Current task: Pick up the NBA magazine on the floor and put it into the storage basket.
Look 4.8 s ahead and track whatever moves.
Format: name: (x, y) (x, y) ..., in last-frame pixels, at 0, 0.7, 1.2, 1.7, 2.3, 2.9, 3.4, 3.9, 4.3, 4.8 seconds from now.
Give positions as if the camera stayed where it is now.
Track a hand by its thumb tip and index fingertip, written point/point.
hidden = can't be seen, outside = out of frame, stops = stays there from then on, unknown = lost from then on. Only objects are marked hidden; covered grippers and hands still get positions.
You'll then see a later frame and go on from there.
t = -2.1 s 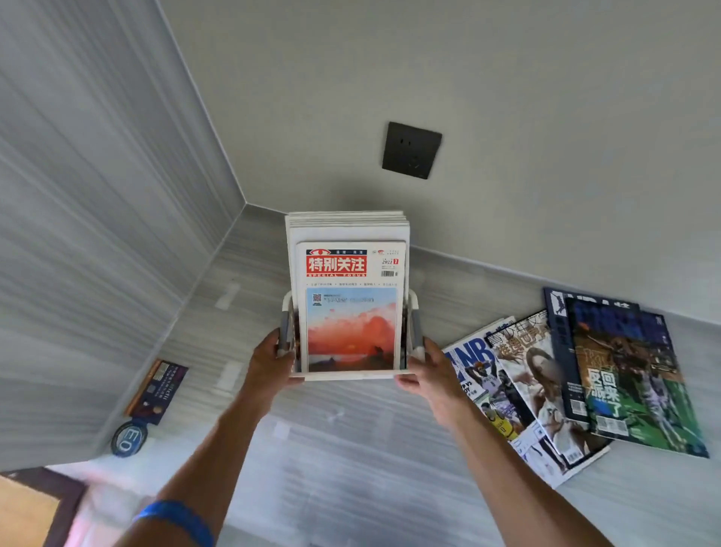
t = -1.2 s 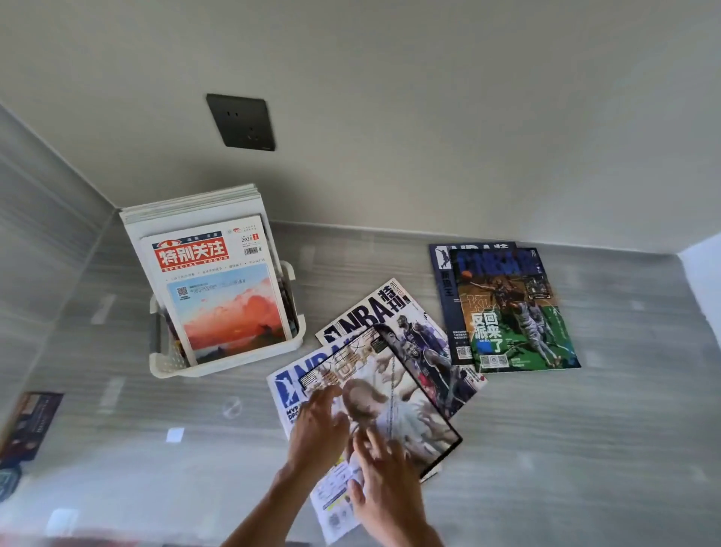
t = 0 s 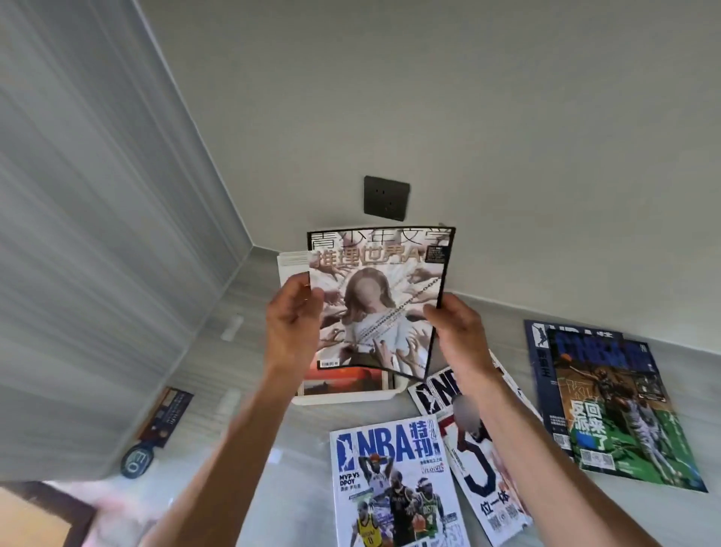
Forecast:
magazine with woman and reaching hands cover: (375, 302) (316, 329) (349, 338) (349, 338) (349, 338) (349, 338) hidden hidden hidden hidden
white NBA magazine with blue title: (394, 494) (394, 494) (395, 517) (419, 536) (404, 389) (320, 293) (335, 326) stops
NBA magazine with large number 3: (479, 451) (479, 451) (479, 451) (479, 451) (479, 451) (479, 451) (479, 451) (479, 451) (495, 433) (513, 426)
left hand: (315, 292)/(323, 280) (294, 332)/(300, 327) (335, 504)/(335, 482) (368, 511)/(381, 497) (338, 387)/(349, 378) (266, 303)/(268, 292) (286, 321)/(287, 313) (307, 361)/(299, 329) (406, 466)/(412, 447) (446, 460)/(445, 448)
right hand: (415, 307)/(408, 300) (381, 337)/(368, 336) (447, 504)/(449, 486) (460, 542)/(462, 523) (456, 386)/(454, 381) (374, 275)/(366, 274) (383, 309)/(375, 306) (425, 371)/(431, 358) (466, 484)/(491, 458) (494, 480)/(491, 452)

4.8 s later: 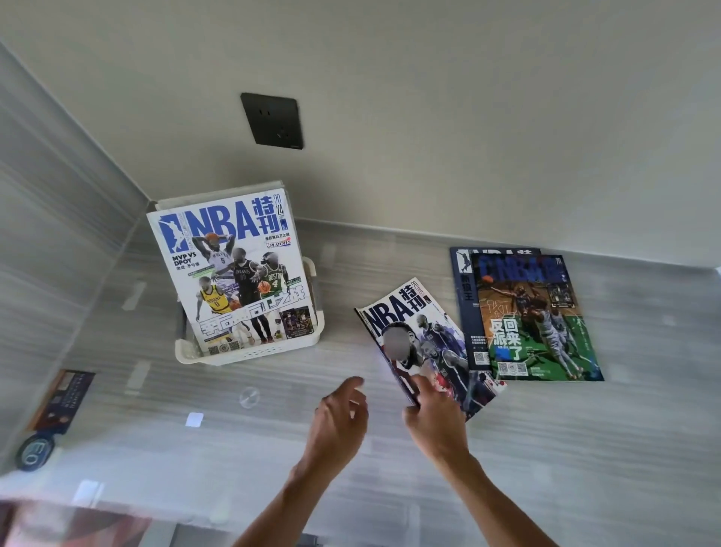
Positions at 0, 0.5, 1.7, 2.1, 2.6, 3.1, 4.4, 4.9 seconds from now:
NBA magazine with large number 3: (428, 352) (377, 398) (243, 276) (231, 273) (245, 274) (245, 274) hidden hidden
green and orange NBA magazine: (534, 316) (534, 316) (534, 316) (534, 316) (534, 316) (409, 422) (238, 276) (226, 271)
left hand: (362, 395)/(364, 383) (326, 403)/(344, 370) (178, 280)/(182, 268) (289, 338)/(280, 294) (396, 383)/(388, 336) (372, 407)/(353, 387) (180, 292)/(178, 284) (285, 343)/(290, 333)
right hand: (414, 405)/(412, 379) (398, 415)/(425, 385) (299, 277)/(293, 268) (390, 342)/(397, 321) (454, 386)/(485, 352) (444, 428)/(442, 412) (281, 258)/(274, 255) (455, 365)/(458, 356)

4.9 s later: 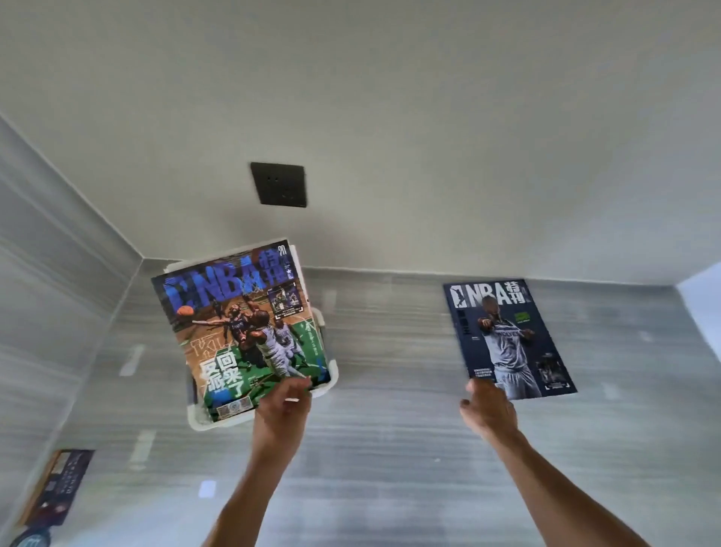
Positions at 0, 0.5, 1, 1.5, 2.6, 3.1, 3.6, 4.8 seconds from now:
white plastic storage basket: (259, 411) (259, 411) (259, 411) (259, 411) (259, 411) (285, 429) (370, 514) (370, 493)
navy NBA magazine with Wolves player: (507, 338) (509, 337) (520, 355) (408, 440) (258, 328) (276, 348) (360, 415) (374, 433)
stack of white magazines with sunset cover: (233, 252) (233, 252) (233, 252) (233, 252) (233, 252) (252, 267) (344, 327) (359, 371)
left hand: (306, 398)/(313, 388) (398, 407)/(406, 393) (418, 415)/(427, 401) (377, 460)/(380, 427) (201, 371)/(186, 359) (216, 446)/(214, 407) (307, 510)/(288, 464) (331, 468)/(312, 424)
right hand: (467, 401)/(468, 391) (480, 394)/(489, 382) (500, 394)/(501, 399) (400, 503)/(400, 479) (319, 324)/(318, 311) (334, 437)/(334, 426) (421, 502)/(427, 491) (407, 456)/(408, 438)

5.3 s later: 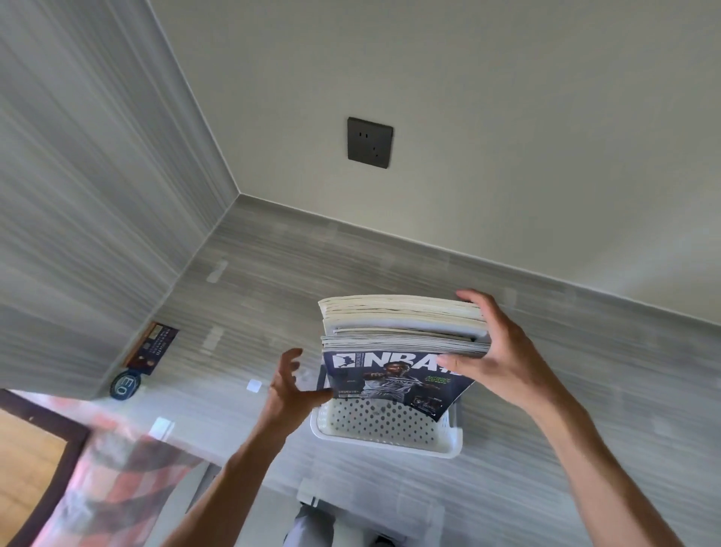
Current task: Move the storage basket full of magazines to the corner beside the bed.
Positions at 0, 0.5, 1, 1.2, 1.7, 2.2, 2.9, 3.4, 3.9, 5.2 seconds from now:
white plastic storage basket: (385, 422) (382, 423) (334, 413) (270, 393) (140, 357) (140, 355) (125, 347) stops
navy NBA magazine with Wolves player: (397, 378) (385, 378) (329, 373) (259, 356) (113, 331) (99, 337) (99, 314) (97, 316) (40, 310) (108, 318)
stack of white magazines with sunset cover: (403, 316) (373, 309) (320, 307) (242, 293) (69, 287) (43, 306) (49, 287) (58, 277) (15, 245) (60, 278)
left hand: (332, 401)/(307, 365) (364, 436)/(366, 431) (315, 434)/(315, 422) (260, 418)/(256, 403) (153, 386)/(156, 376) (163, 367)/(171, 359) (84, 347)/(28, 357) (70, 355)/(63, 351) outside (84, 362)/(24, 353)
right hand: (433, 364)/(446, 294) (388, 361)/(388, 297) (334, 359)/(325, 294) (251, 341)/(228, 279) (88, 314)/(36, 266) (75, 299)/(12, 264) (136, 281)/(127, 248) (121, 279)/(99, 262) (64, 302)/outside (149, 289)/(126, 279)

